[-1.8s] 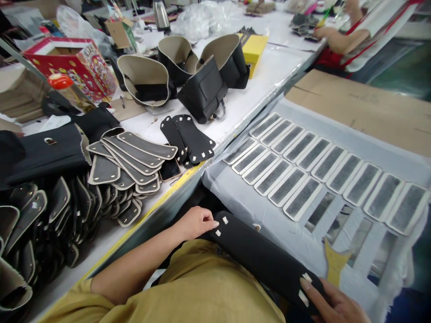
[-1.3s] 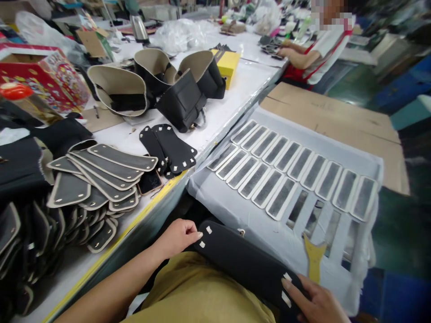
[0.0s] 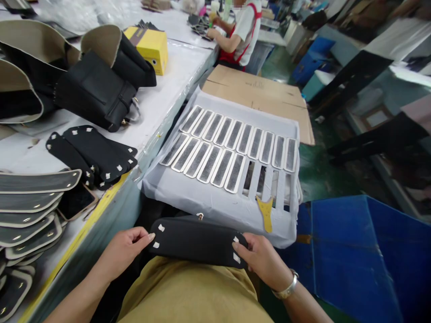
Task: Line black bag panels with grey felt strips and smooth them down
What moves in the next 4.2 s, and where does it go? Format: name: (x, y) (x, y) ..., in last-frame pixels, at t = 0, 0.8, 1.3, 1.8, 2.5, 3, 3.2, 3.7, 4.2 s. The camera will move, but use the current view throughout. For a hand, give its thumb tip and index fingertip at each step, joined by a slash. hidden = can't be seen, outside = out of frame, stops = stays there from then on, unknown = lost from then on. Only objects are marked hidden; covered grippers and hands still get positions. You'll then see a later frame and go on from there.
black oblong bag panel with white tabs: (197, 240) (199, 243) (200, 248) (198, 245) (198, 243) (201, 247) (201, 249) (201, 247) (200, 244)
right hand: (233, 242)/(241, 255) (250, 249)/(258, 261) (252, 253)/(253, 263) (247, 252)/(250, 262) (248, 252)/(251, 259) (269, 248)/(266, 257) (259, 255)/(257, 264) (244, 258)/(249, 271) (246, 254)/(253, 268)

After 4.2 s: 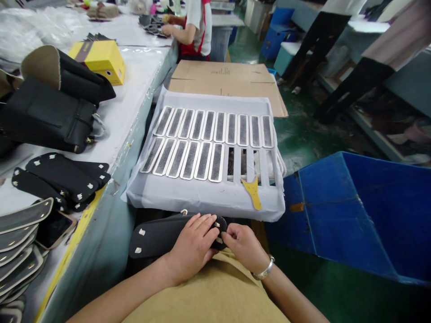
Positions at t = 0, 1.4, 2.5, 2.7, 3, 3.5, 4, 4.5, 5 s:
black oblong bag panel with white tabs: (177, 235) (170, 241) (162, 237) (159, 237) (158, 237) (155, 240) (158, 235) (160, 231) (166, 232)
left hand: (214, 249)/(220, 234) (191, 260)/(191, 234) (123, 242)/(121, 253) (124, 243)/(121, 253) (123, 244)/(117, 249) (119, 245)/(120, 240) (124, 235)/(131, 226) (126, 230)/(133, 223) (130, 230)/(135, 224)
right hand: (223, 233)/(231, 244) (216, 232)/(224, 223) (154, 253)/(149, 222) (150, 255)/(145, 222) (148, 252)/(142, 225) (149, 256)/(135, 242) (147, 258)/(133, 242) (146, 252)/(136, 238) (150, 249)/(151, 222)

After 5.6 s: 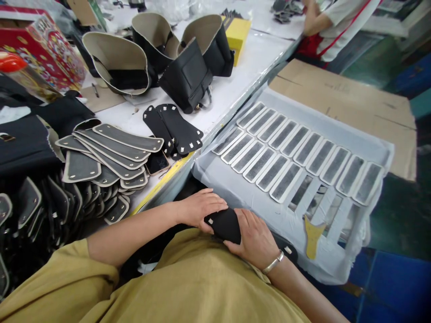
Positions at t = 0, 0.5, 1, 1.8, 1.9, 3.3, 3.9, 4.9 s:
black oblong bag panel with white tabs: (246, 233) (249, 235) (248, 233) (251, 235) (252, 237) (257, 236) (255, 243) (258, 243)
left hand: (213, 232)/(228, 209) (215, 233)/(229, 209) (215, 233)/(232, 208) (227, 236)/(240, 214) (226, 237)/(240, 214) (286, 275)/(292, 262) (283, 283)/(296, 270) (245, 253)/(250, 244)
right hand: (228, 240)/(233, 213) (236, 248)/(244, 216) (239, 233)/(246, 216) (246, 251)/(253, 220) (246, 253)/(254, 220) (304, 261)/(298, 252) (299, 266)/(293, 250) (268, 265)/(275, 237)

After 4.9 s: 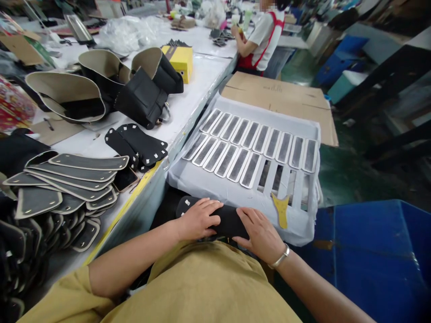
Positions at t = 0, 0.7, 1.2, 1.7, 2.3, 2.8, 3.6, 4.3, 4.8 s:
black oblong bag panel with white tabs: (224, 221) (212, 212) (210, 211) (208, 210) (215, 219) (217, 222) stops
left hand: (216, 232)/(218, 224) (192, 218)/(195, 211) unknown
right hand: (236, 236)/(236, 212) (205, 232)/(200, 209) unknown

